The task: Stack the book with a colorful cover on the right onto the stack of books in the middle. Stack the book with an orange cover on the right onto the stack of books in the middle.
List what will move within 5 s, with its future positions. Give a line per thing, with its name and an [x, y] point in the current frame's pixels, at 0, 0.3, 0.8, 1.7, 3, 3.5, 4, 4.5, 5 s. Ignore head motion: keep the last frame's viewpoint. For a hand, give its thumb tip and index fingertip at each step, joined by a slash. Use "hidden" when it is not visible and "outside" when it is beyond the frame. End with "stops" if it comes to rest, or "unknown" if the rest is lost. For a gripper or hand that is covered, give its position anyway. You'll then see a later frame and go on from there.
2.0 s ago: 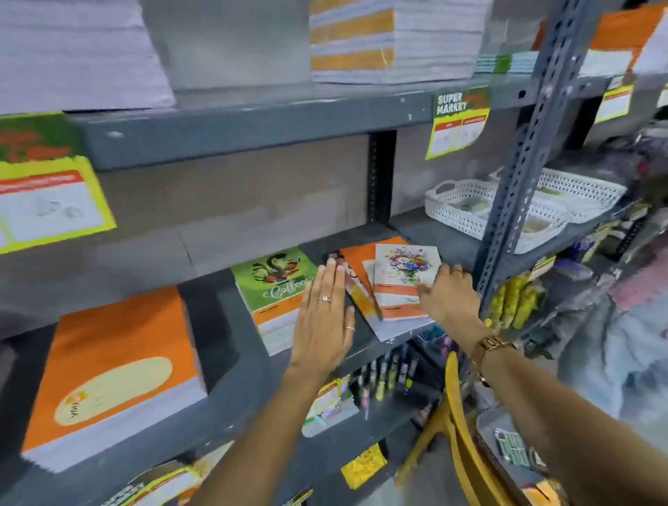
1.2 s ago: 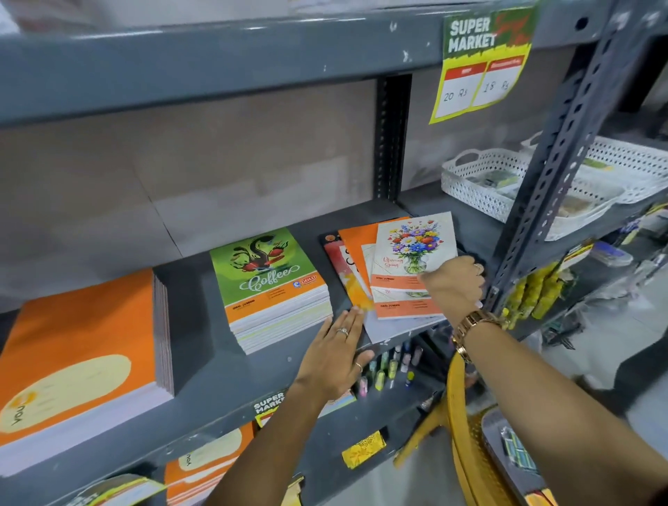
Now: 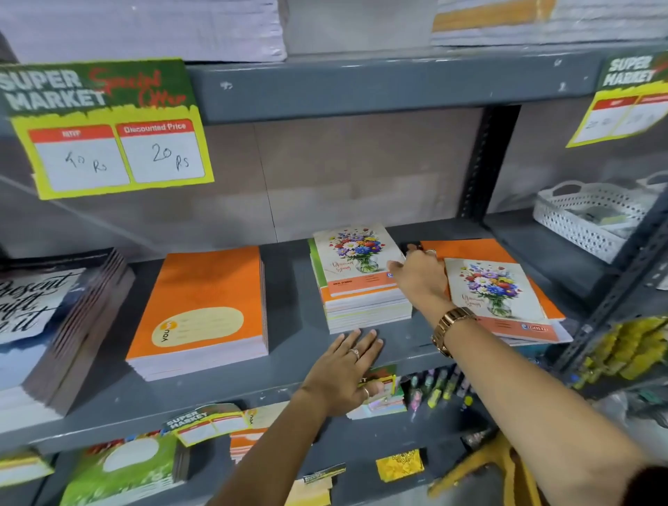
small notebook with flower bouquet cover: [497, 297] [518, 295] [501, 295] [420, 222] [364, 255] stops
orange notebook: [472, 252] [472, 252] [472, 252] [472, 252] [492, 276] [485, 275] [495, 272] [509, 235] [358, 241]
left hand: [382, 380]/[382, 334] [384, 381]/[386, 334] [409, 375]/[407, 330] [382, 378]/[380, 332] [386, 369]/[379, 327] [445, 339]/[430, 311] [470, 318]/[448, 297] [457, 282]/[451, 269] [315, 289]/[314, 278]
right hand: [393, 258]/[408, 258] [448, 259]/[475, 258] [494, 310]/[524, 316] [466, 216]/[477, 215] [443, 260]/[449, 257] [500, 302]/[548, 305] [542, 294]/[559, 290] [566, 254]/[563, 257] [419, 258]/[418, 261]

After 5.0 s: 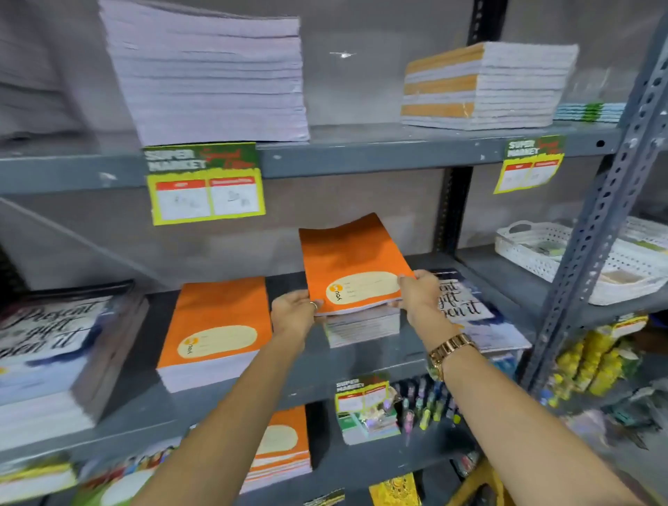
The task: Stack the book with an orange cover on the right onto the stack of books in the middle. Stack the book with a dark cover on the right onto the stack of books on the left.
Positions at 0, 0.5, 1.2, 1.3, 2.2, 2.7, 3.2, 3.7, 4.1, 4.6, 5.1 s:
orange notebook: [353, 264] [239, 295] [220, 313] stops
dark "Present is a gift" notebook: [467, 310] [467, 310] [467, 310] [467, 310] [449, 306] [460, 302] [458, 264] [331, 257] [165, 282] outside outside
left hand: [320, 304]/[319, 295] [191, 335]/[193, 325] [163, 344]/[167, 343] [172, 337]/[173, 332] [412, 334]/[412, 336] [439, 330]/[433, 332] [419, 304]/[428, 293] [290, 300]/[293, 289] [121, 333]/[123, 325] outside outside
right hand: [401, 278]/[401, 280] [279, 308]/[282, 306] [264, 327]/[275, 325] [278, 314]/[287, 311] [493, 320]/[512, 316] [503, 330]/[513, 332] [509, 295]/[517, 295] [395, 281]/[399, 275] [247, 296]/[260, 289] [87, 344]/[106, 340] [58, 368]/[84, 346]

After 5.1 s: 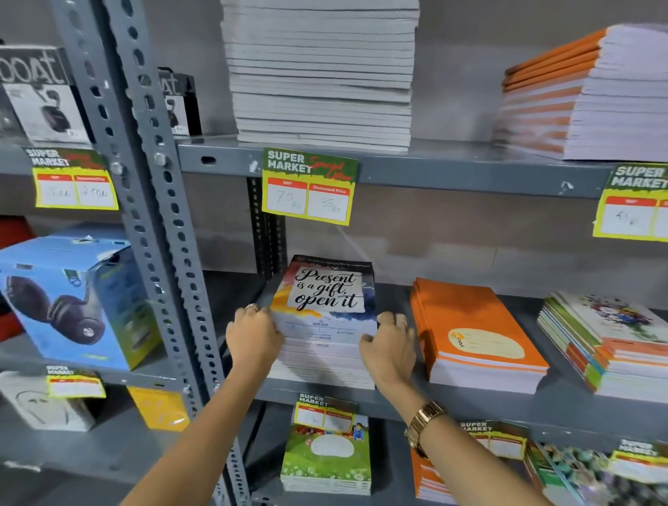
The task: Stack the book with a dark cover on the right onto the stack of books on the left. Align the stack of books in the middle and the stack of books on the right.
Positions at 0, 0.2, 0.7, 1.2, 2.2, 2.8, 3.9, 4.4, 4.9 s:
dark "Present is a gift" notebook: [325, 298] [325, 299] [326, 302] [328, 302] [319, 302] [307, 301] stops
left hand: [263, 330]/[263, 325] [293, 331]/[297, 313] [303, 340]/[303, 313] [302, 341]/[302, 316] [352, 351]/[330, 323] [431, 352]/[421, 325] [441, 363]/[450, 329] [446, 360]/[448, 333] [474, 355]/[452, 344]
right hand: [366, 332]/[379, 319] [348, 335]/[354, 310] [347, 346]/[353, 318] [347, 349]/[352, 321] [438, 359]/[436, 327] [500, 364]/[505, 335] [520, 371]/[500, 334] [518, 371]/[501, 335] [566, 372]/[562, 342]

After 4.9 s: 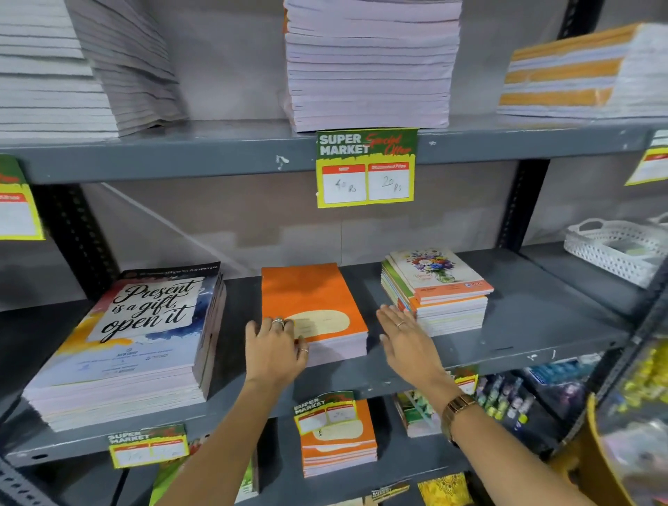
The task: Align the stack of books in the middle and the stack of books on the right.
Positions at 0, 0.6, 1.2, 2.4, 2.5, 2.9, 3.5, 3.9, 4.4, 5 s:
left hand: [301, 336]/[286, 329] [421, 300]/[409, 278] [435, 302]/[421, 277] [427, 307]/[418, 282] [428, 307]/[418, 281] [429, 308]/[420, 281] [428, 308]/[421, 280] [434, 299]/[422, 278] [429, 320]/[419, 295] [436, 310]/[400, 292]
right hand: [382, 329]/[379, 302] [466, 290]/[473, 270] [469, 294]/[474, 272] [472, 297]/[472, 274] [473, 296]/[472, 274] [476, 293]/[474, 273] [477, 294]/[474, 276] [469, 298]/[456, 281] [468, 300]/[456, 284] [471, 300]/[476, 284]

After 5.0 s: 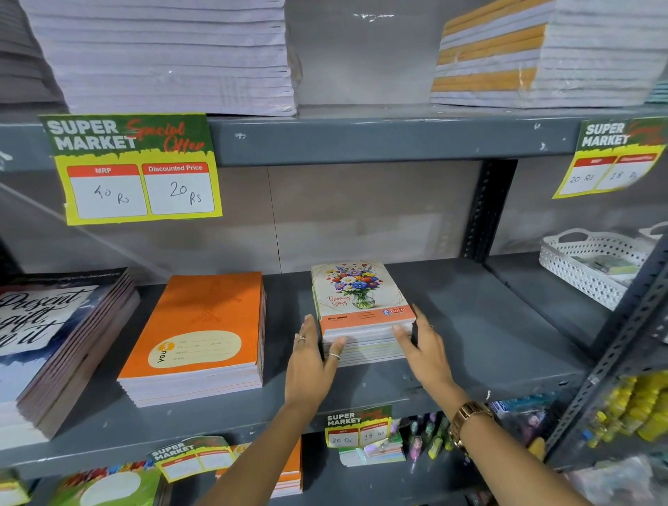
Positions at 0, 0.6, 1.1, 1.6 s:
left hand: [345, 338]/[311, 312] [354, 336]/[330, 308] [342, 327]/[330, 295] [342, 324]/[333, 298]
right hand: [394, 325]/[407, 305] [387, 330]/[395, 313] [382, 325]/[382, 296] [386, 324]/[381, 306]

